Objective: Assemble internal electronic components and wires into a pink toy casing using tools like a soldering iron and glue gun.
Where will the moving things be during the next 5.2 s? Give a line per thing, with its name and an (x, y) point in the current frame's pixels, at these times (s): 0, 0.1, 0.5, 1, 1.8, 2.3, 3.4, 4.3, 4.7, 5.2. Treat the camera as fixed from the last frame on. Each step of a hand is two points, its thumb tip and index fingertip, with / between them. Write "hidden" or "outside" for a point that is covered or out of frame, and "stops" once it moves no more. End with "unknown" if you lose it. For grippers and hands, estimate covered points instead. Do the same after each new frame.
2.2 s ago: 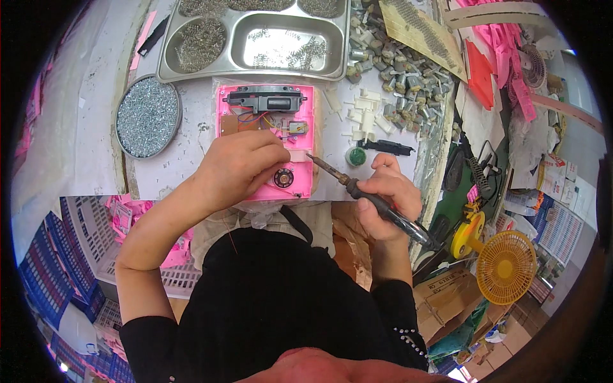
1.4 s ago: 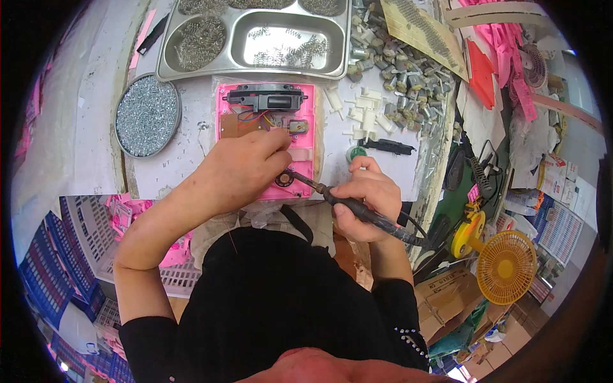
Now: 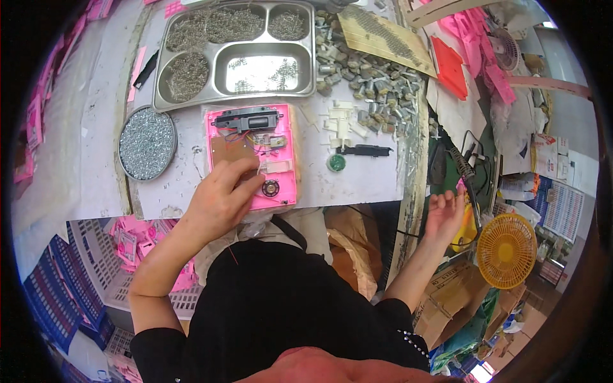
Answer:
pink plastic back cover: hidden hidden hidden hidden hidden hidden hidden (424, 106) (200, 113) (197, 72)
left hand: (249, 193)/(260, 177) (249, 194)/(260, 178) (260, 187)/(272, 167) (268, 168)/(276, 143) (273, 171)/(285, 143) (262, 173)/(269, 149) (256, 180)/(263, 162) (257, 183)/(271, 152) (191, 184)/(190, 127) (182, 112)/(174, 70)
right hand: (461, 196)/(458, 185) (434, 191)/(437, 177) (296, 148)/(301, 143) (284, 144)/(297, 145) (296, 151)/(293, 139) (291, 143)/(297, 142) (467, 60)/(472, 59) (495, 216)/(470, 140) (287, 170)/(286, 110) (284, 113)/(295, 53)

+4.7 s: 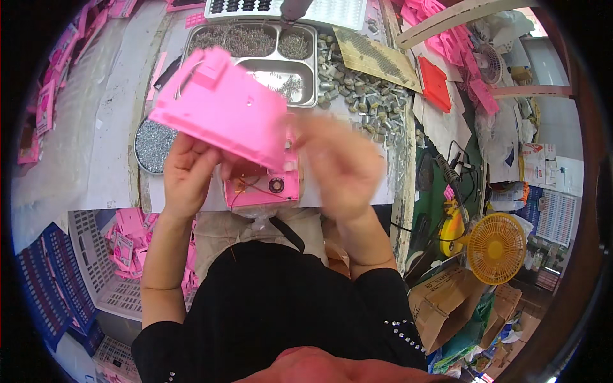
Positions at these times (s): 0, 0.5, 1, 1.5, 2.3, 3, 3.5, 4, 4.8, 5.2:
pink plastic back cover: (225, 110) (230, 74) (267, 155) (263, 157) stops
left hand: (208, 172)/(213, 122) (214, 105)/(207, 71) (248, 160)/(230, 120) (236, 165)/(226, 140) (230, 173)/(225, 154) (164, 147)/(161, 146) (154, 137)/(153, 133) (224, 136)/(215, 141) (189, 138)/(178, 135) (156, 131)/(152, 133)
right hand: (298, 154)/(300, 108) (295, 114)/(307, 67) (296, 193)/(305, 157) (293, 193)/(299, 153) (286, 192)/(290, 154) (186, 133)/(184, 129) (258, 91)/(262, 88) (300, 127)/(302, 123) (207, 111)/(205, 108) (169, 113)/(170, 108)

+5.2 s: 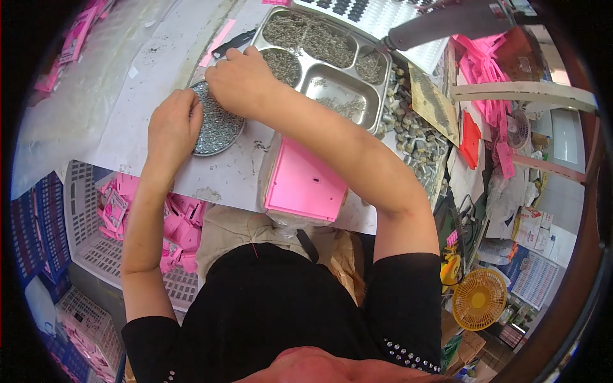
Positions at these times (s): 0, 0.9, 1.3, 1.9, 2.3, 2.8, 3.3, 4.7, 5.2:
gray electric screwdriver: (448, 24) (448, 24) (448, 24) (448, 24) (446, 61) (454, 246) (440, 255) (396, 245) (415, 223)
left hand: (199, 103)/(194, 105) (310, 195)/(306, 194) (318, 198)/(319, 194) (216, 125)/(210, 119) (207, 108)/(196, 111) (310, 217)/(313, 211) (313, 223)/(315, 215) (307, 208)/(306, 197) (311, 208)/(316, 192)
right hand: (218, 88)/(220, 83) (338, 177)/(340, 171) (368, 175)/(371, 162) (415, 56)/(434, 38) (380, 80)/(391, 34) (394, 252)/(418, 211) (371, 259)/(394, 227) (335, 219)/(355, 218) (349, 190)/(368, 188)

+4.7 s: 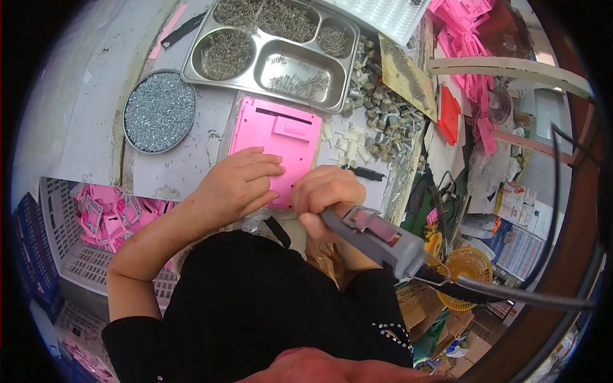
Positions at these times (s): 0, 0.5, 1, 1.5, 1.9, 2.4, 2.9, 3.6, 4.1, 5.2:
gray electric screwdriver: (369, 237) (389, 210) (405, 138) (437, 206) (405, 195) (377, 86) (367, 91) (402, 173) (387, 188) (366, 217)
left hand: (272, 197)/(270, 186) (276, 198)/(280, 180) (275, 200)/(275, 185) (272, 186)/(270, 177) (252, 177)/(250, 168) (177, 117)/(170, 109) (176, 105)/(164, 113) (241, 160)/(238, 152) (204, 139)/(197, 127) (232, 193)/(231, 186)
right hand: (297, 213)/(319, 210) (311, 179)/(333, 176) (333, 111)/(352, 109) (365, 222)/(372, 177) (294, 206)/(309, 164) (270, 68)/(289, 52) (255, 76)/(281, 76) (285, 194)/(298, 140) (247, 199)/(266, 161) (240, 237)/(251, 202)

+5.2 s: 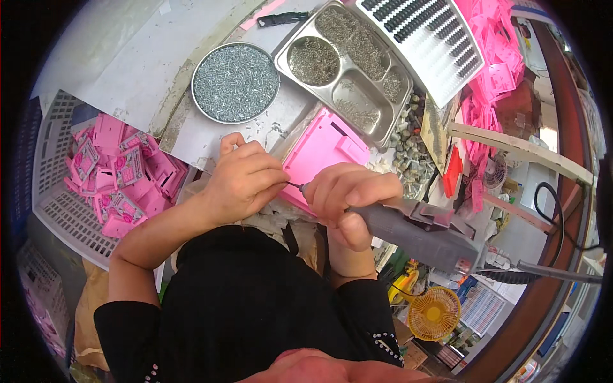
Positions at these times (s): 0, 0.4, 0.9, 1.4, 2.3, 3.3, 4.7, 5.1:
pink toy casing with circuit board and speaker: hidden hidden hidden hidden (334, 170) (318, 166) hidden hidden
pink plastic back cover: (323, 160) (323, 160) (323, 160) (323, 160) (332, 169) (317, 165) hidden hidden
gray electric screwdriver: (410, 233) (404, 242) (345, 243) (411, 129) (462, 184) (418, 198) (457, 201) (470, 220)
left hand: (280, 187)/(284, 180) (273, 198)/(284, 184) (265, 159)/(290, 149) (297, 191)/(314, 167) (335, 158)/(350, 140) (331, 148)/(340, 132) (131, 27)/(125, 26) unknown
right hand: (341, 225)/(357, 200) (334, 233)/(349, 208) (271, 210)/(288, 206) (358, 99)/(370, 95) (434, 167)/(447, 156) (389, 174)/(404, 161) (420, 187)/(432, 162) (432, 206)/(440, 191)

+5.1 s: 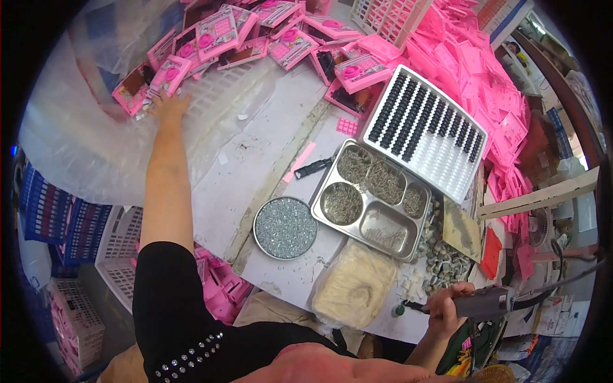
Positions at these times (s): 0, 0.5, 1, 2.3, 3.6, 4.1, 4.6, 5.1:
gray electric screwdriver: (476, 304) (491, 271) (459, 204) stops
pink toy casing with circuit board: (170, 77) (178, 54) (356, 308) (354, 281) stops
left hand: (190, 95)/(174, 92) (167, 70)/(160, 65) (342, 273)/(361, 258) (347, 319)/(353, 309) (329, 342)/(335, 338) (297, 328)/(293, 326) (309, 325)/(300, 318) (297, 318)/(289, 318)
right hand: (447, 300)/(457, 284) (456, 278)/(497, 271) (374, 285)/(356, 265) (368, 322)/(370, 321) (353, 321)/(357, 308) (319, 313)/(325, 302) (316, 313)/(321, 307) (314, 308)/(321, 304)

